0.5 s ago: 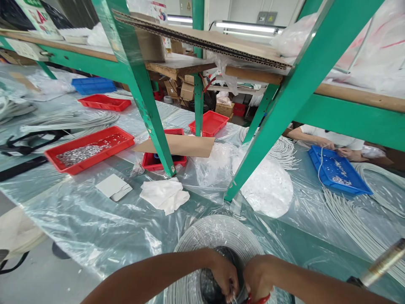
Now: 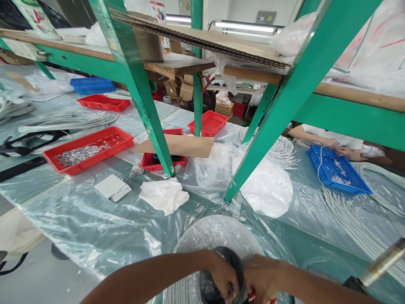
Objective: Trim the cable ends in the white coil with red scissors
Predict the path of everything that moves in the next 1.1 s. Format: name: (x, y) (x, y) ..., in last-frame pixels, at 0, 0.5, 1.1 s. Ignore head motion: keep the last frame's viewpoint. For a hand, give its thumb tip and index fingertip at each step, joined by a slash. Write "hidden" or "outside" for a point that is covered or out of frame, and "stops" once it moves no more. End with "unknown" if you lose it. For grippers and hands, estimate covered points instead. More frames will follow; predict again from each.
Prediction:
right hand: outside/(265, 295) outside outside/(256, 294)

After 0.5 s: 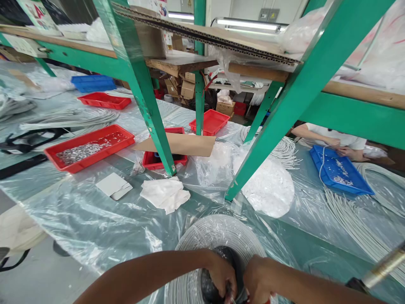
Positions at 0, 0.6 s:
right hand: outside outside/(257, 294)

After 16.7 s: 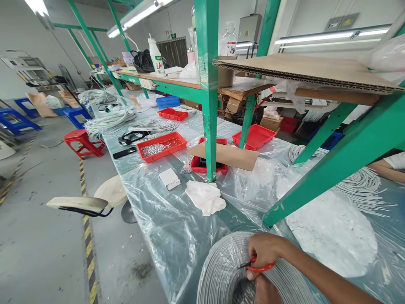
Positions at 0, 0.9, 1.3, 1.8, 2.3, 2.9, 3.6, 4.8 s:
red-handled scissors: (254, 265) (255, 262) (273, 274) (253, 264) (246, 266) (253, 270) (246, 266) (237, 268)
right hand: (256, 278)/(262, 265) (256, 268)/(265, 257) (269, 284)/(280, 273) (255, 270)/(258, 261) (247, 270)/(250, 261) (255, 277)/(258, 263) (249, 269)/(252, 260) (239, 273)/(238, 261)

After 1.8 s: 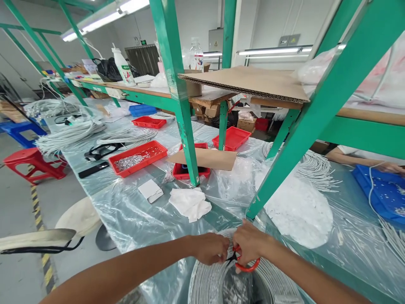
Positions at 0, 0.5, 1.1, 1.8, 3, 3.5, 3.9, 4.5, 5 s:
red-handled scissors: (239, 260) (234, 264) (240, 266) (233, 264) (225, 269) (226, 273) (225, 273) (226, 279) (226, 283)
left hand: (218, 260)/(219, 266) (218, 259)/(220, 265) (208, 264)/(216, 267) (210, 281)/(215, 280) (213, 290)/(214, 285) (212, 285)/(212, 289) outside/(207, 296) outside outside
right hand: (241, 266)/(243, 256) (235, 268)/(237, 258) (242, 272)/(244, 259) (236, 267)/(238, 257) (228, 274)/(226, 261) (228, 274)/(227, 265) (228, 273)/(225, 268) (231, 286)/(227, 271) (232, 289)/(225, 278)

